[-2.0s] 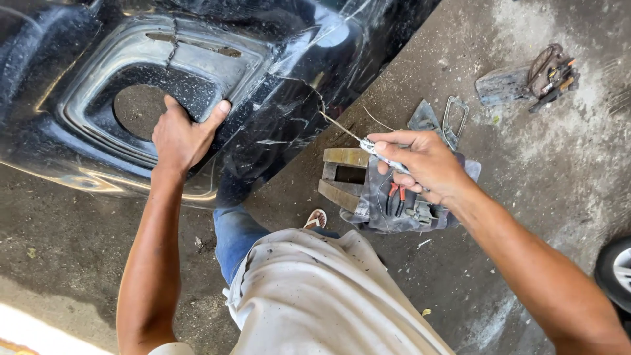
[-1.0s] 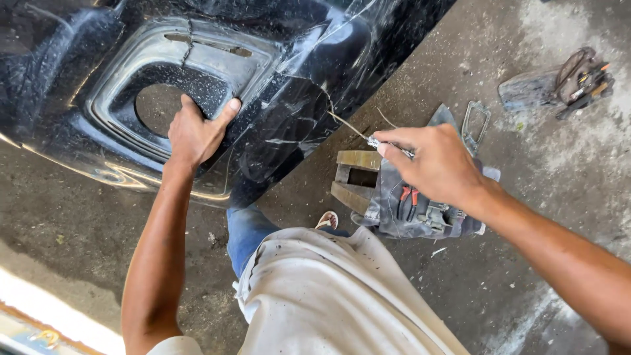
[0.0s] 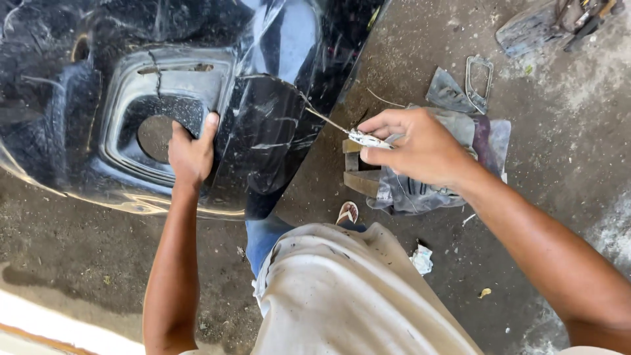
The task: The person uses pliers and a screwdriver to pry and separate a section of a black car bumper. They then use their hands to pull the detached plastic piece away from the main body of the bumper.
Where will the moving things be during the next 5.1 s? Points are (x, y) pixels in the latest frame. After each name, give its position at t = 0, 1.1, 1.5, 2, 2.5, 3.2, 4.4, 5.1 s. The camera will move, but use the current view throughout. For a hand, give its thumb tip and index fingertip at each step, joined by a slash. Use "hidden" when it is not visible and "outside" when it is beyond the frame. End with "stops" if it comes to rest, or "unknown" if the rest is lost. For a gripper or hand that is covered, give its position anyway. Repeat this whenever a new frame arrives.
black car bumper: (202, 84) (216, 79) (205, 49) (204, 58) (206, 55) (214, 60) stops
screwdriver with silvery handle: (357, 136) (364, 129) (350, 140) (363, 132) (350, 132) (350, 135) (351, 148) (349, 143)
left hand: (216, 117)/(186, 123) (221, 124)/(200, 125) (214, 121)/(186, 130) (223, 126)/(205, 143) (220, 123)/(205, 144) (220, 122)/(203, 145) (218, 114)/(203, 141) (217, 114)/(199, 137)
right hand: (369, 150)/(363, 132) (382, 135)/(371, 124) (363, 158)/(352, 134) (377, 141)/(371, 118) (378, 151)/(348, 131) (373, 151)/(350, 132) (354, 159)/(353, 136) (353, 159)/(346, 135)

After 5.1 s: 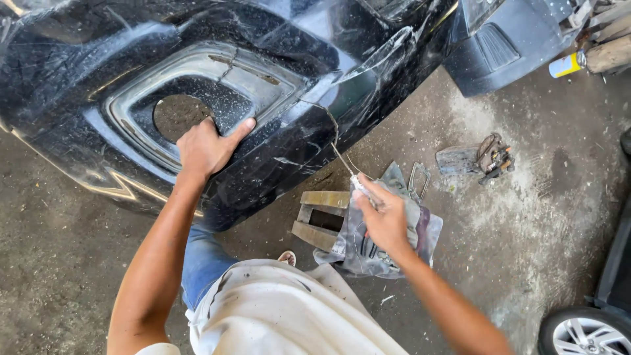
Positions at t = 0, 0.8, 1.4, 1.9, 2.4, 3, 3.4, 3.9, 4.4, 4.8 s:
black car bumper: (266, 79) (267, 76) (258, 76) (253, 81) (243, 79) (241, 84) (235, 83) (237, 85) (227, 88) (227, 91)
screwdriver with silvery handle: (358, 183) (316, 192) (344, 188) (349, 191) (371, 172) (393, 137) (371, 167) (367, 190) (399, 234) (379, 196)
left hand: (254, 124)/(215, 138) (256, 121)/(219, 137) (252, 119)/(217, 136) (250, 116)/(212, 131) (247, 113)/(209, 128) (248, 115)/(210, 127) (246, 114)/(208, 128) (246, 114)/(209, 124) (243, 112)/(205, 120) (238, 112)/(200, 121)
right hand: (358, 198)/(358, 176) (322, 172)/(307, 163) (342, 195)/(339, 179) (341, 198)/(337, 181) (385, 202)/(383, 182) (418, 120)/(421, 110) (377, 191)/(377, 185) (371, 217)/(376, 212) (416, 241)/(409, 234) (392, 224)/(396, 208)

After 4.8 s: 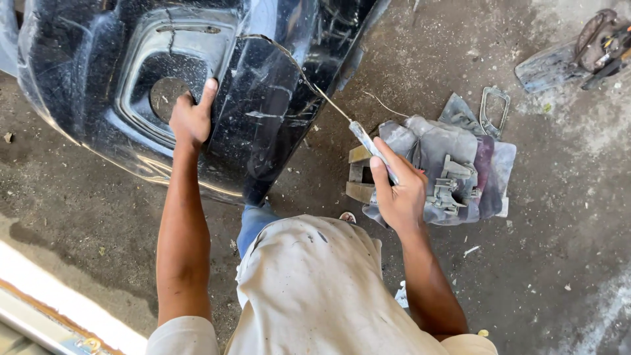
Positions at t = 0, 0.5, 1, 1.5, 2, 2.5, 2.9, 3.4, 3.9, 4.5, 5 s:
black car bumper: (202, 67) (203, 67) (209, 67) (216, 60) (216, 60) (211, 55) (204, 55) (213, 73) (219, 85) (182, 61) (192, 69)
screwdriver with silvery handle: (358, 131) (344, 119) (340, 116) (331, 99) (321, 89) (333, 112) (350, 143) (431, 190) (414, 179) stops
short thin wire piece: hidden hidden hidden hidden hidden hidden hidden hidden hidden (382, 184) (321, 85)
left hand: (211, 83)/(195, 103) (212, 82)/(199, 110) (217, 83)/(203, 112) (218, 85)/(205, 115) (223, 84)/(208, 107) (221, 82)/(205, 104) (218, 80)/(203, 102) (197, 88)/(183, 99) (183, 89)/(181, 110) (194, 75)/(174, 91) (206, 80)/(189, 102)
right hand: (375, 160)/(379, 140) (361, 147)/(363, 125) (358, 150)/(351, 128) (348, 129)/(335, 104) (338, 122)/(323, 91) (343, 120)/(352, 120) (395, 135)/(386, 115) (423, 197)/(420, 203) (400, 194)/(407, 185) (382, 186)/(385, 185) (324, 90)/(329, 82)

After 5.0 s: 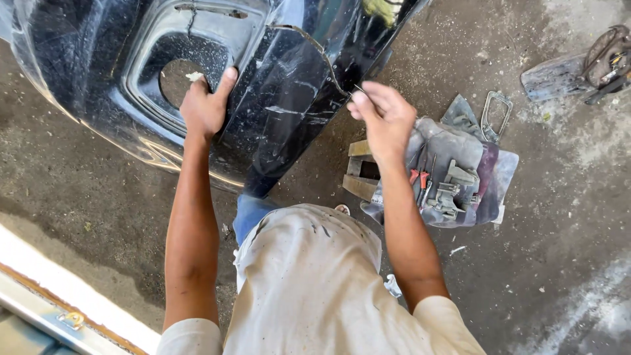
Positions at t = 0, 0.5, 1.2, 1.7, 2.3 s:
black car bumper: (217, 57) (213, 66) (219, 74) (221, 75) (229, 53)
short thin wire piece: (359, 89) (328, 71) (329, 69) (328, 70) (336, 66)
left hand: (233, 71)/(209, 91) (231, 73)/(213, 100) (238, 73)/(216, 100) (238, 73)/(218, 101) (237, 72)/(212, 97)
right hand: (363, 95)/(368, 86) (333, 71)/(337, 69) (330, 72)/(332, 70) (336, 72)/(333, 60) (337, 72)/(350, 60)

